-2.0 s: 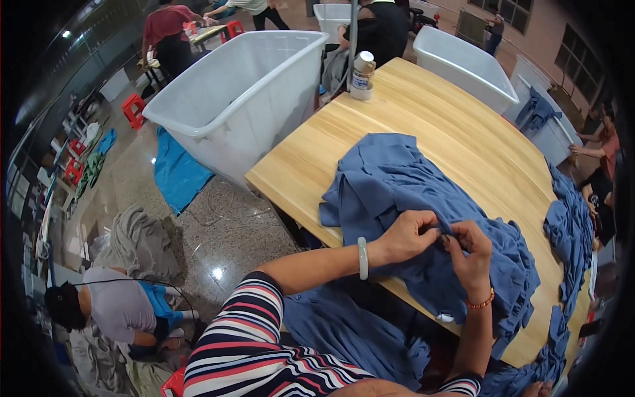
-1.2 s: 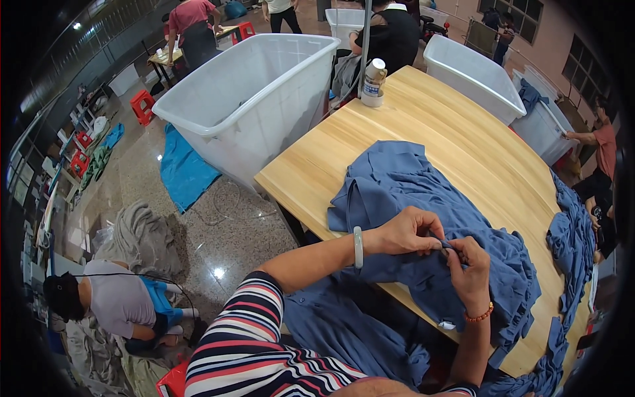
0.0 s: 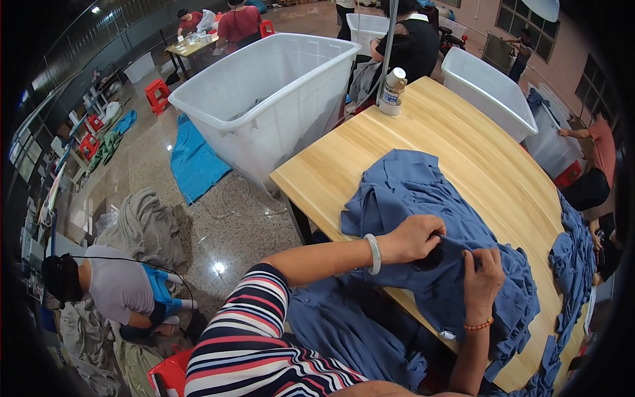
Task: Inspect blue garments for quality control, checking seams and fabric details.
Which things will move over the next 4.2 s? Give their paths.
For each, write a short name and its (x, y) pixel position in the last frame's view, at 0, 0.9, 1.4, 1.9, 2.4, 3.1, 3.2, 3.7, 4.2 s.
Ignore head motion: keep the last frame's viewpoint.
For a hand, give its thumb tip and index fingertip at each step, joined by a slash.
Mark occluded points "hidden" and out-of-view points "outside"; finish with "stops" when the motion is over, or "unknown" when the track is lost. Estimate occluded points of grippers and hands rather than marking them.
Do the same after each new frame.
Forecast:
blue buttoned garment: (442, 260) (441, 255) (448, 271) (463, 256) (471, 258) (479, 272) (473, 267) (477, 267) (458, 265)
left hand: (437, 240)/(439, 235) (428, 239)/(440, 231) (424, 269)/(428, 261) (436, 256)/(439, 257) (435, 255)/(435, 256) (434, 260)/(441, 256) (434, 263)/(442, 259) (436, 267)/(441, 260) (417, 247)/(424, 244)
right hand: (467, 255)/(474, 252) (451, 239)/(451, 239) (467, 234)/(463, 232) (450, 249)/(449, 247) (447, 263)/(451, 254) (449, 274)/(454, 265) (447, 275)/(452, 267) (450, 276)/(457, 271) (457, 271)/(464, 268)

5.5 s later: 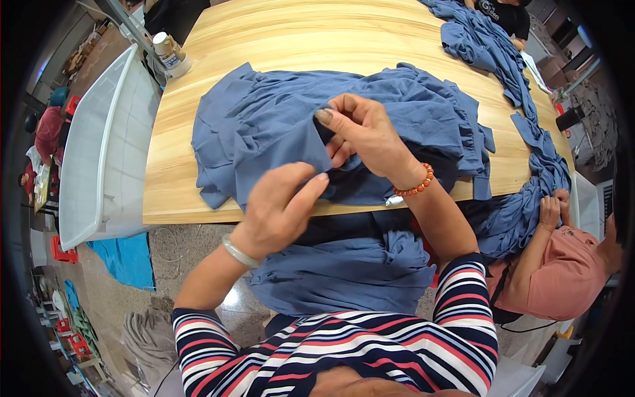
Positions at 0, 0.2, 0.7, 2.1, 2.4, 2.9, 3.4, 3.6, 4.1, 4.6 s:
blue buttoned garment: (332, 149) (329, 144) (329, 148) (377, 143) (374, 139) (371, 146) (326, 253) (343, 292) (333, 277) (333, 277)
blue buttoned garment: hidden hidden hidden hidden hidden hidden (295, 157) (295, 157) (321, 139) (315, 135)
left hand: (295, 176)/(308, 146) (319, 179)/(313, 148) (298, 177)/(306, 172) (280, 180)/(277, 170) (276, 178)/(271, 173) (265, 183)/(261, 168) (165, 328)/(161, 320) (229, 305)/(228, 301) (252, 163)/(254, 153) (271, 164)/(275, 155)
right hand: (318, 115)/(320, 123) (324, 115)/(324, 122) (313, 138)/(316, 137) (299, 180)/(299, 170) (293, 176)/(298, 169) (289, 194)/(280, 170) (456, 231)/(451, 213) (423, 302)/(411, 273) (267, 163)/(269, 154) (288, 161)/(287, 160)

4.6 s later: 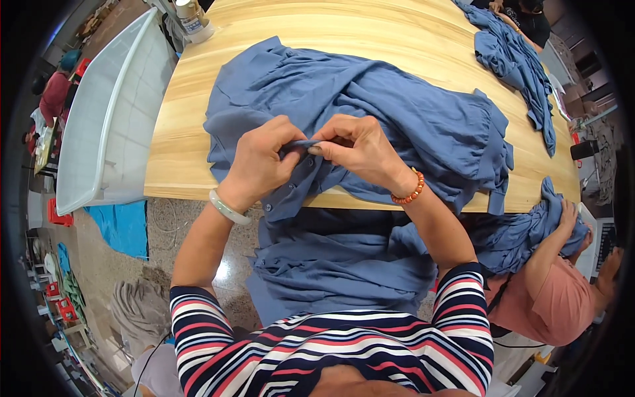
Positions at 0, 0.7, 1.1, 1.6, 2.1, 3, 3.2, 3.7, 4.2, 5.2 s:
blue buttoned garment: (362, 124) (367, 140) (358, 134) (357, 135) (366, 136) (380, 137) (365, 128) (357, 136) stops
left hand: (295, 145)/(301, 137) (325, 174)/(325, 166) (315, 170)/(320, 165) (317, 172)/(316, 166) (302, 172)/(305, 162) (293, 156)/(296, 149) (278, 153)/(281, 147) (287, 161)/(290, 152) (316, 189)/(311, 174) (311, 181)/(314, 181)
right hand: (316, 145)/(313, 144) (328, 148)/(330, 144) (328, 156)/(325, 155) (334, 172)/(330, 161) (327, 172)/(325, 161) (325, 158)/(326, 150) (339, 144)/(345, 134) (310, 160)/(306, 154) (319, 136)/(322, 137) (325, 173)/(320, 167)

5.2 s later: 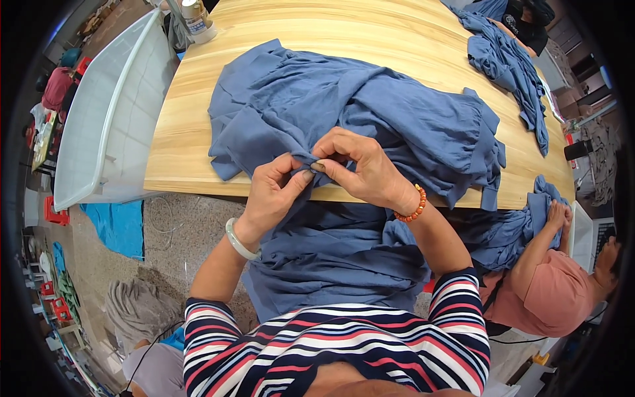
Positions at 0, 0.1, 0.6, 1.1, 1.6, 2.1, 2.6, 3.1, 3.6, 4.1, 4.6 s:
blue buttoned garment: (355, 119) (362, 118) (397, 135) (384, 129) (360, 123) (352, 119) (348, 117) (348, 121) (357, 124) (354, 121) (355, 119)
left hand: (310, 173)/(312, 173) (309, 171)/(310, 174) (295, 167)/(291, 158) (290, 172)/(293, 166) (300, 169)/(301, 160) (278, 158)/(283, 150) (278, 162)/(279, 155) (282, 153)/(284, 143) (308, 194)/(304, 190) (307, 185)/(303, 189) (302, 181)/(299, 179)
right hand: (323, 163)/(319, 158) (325, 163)/(322, 157) (316, 176)/(317, 164) (314, 177)/(314, 169) (321, 164)/(323, 160) (321, 159)/(335, 153) (298, 156)/(290, 145) (299, 156)/(302, 154) (328, 141)/(325, 139) (321, 170)/(317, 166) (322, 177)/(316, 164)

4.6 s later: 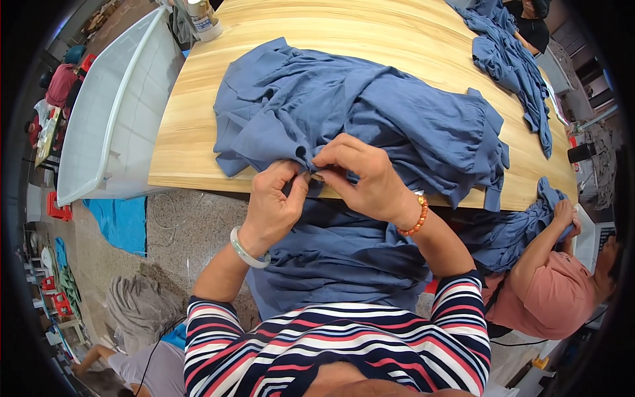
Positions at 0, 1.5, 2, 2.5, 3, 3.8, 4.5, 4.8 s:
blue buttoned garment: (359, 117) (352, 125) (360, 123) (344, 237) (338, 265) stops
blue buttoned garment: hidden hidden hidden (332, 110) (344, 120) (379, 130) (404, 130) (390, 131)
left hand: (305, 178)/(302, 176) (292, 187)/(289, 182) (270, 190)/(271, 177) (157, 279)/(148, 284) (236, 172)/(232, 160) (266, 104)/(270, 96) (294, 131)/(313, 108) (304, 123)/(311, 115)
right hand: (326, 174)/(320, 162) (312, 179)/(309, 169) (320, 181)/(309, 144) (472, 243)/(471, 210) (416, 152)/(416, 132) (314, 126)/(320, 117) (316, 129)/(318, 123) (321, 128)/(323, 124)

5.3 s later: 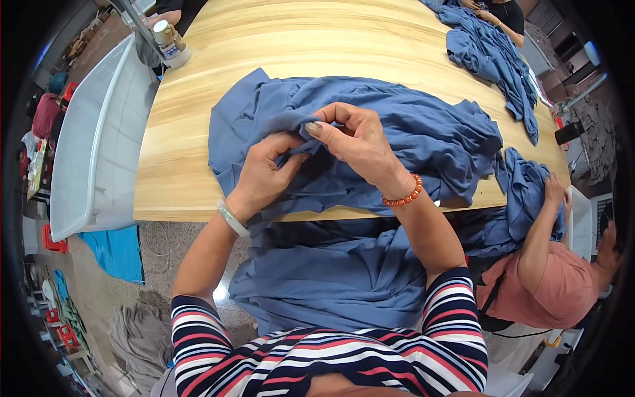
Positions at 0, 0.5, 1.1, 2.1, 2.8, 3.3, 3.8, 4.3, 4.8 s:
blue buttoned garment: (357, 139) (360, 136) (358, 137) (394, 135) (386, 138) (386, 132) (381, 130) (372, 137) (338, 138)
left hand: (303, 160)/(301, 145) (300, 148)/(304, 148) (302, 149)/(303, 158) (295, 159)/(295, 151) (291, 156)/(289, 149) (293, 154)/(295, 146) (268, 140)/(277, 131) (276, 148)/(276, 136) (295, 148)/(295, 131)
right hand: (308, 126)/(309, 126) (315, 132)/(312, 130) (316, 140)/(309, 140) (315, 162)/(313, 148) (308, 163)/(313, 153) (316, 148)/(320, 143) (299, 136)/(299, 120) (299, 144)/(293, 133) (320, 128)/(319, 127)

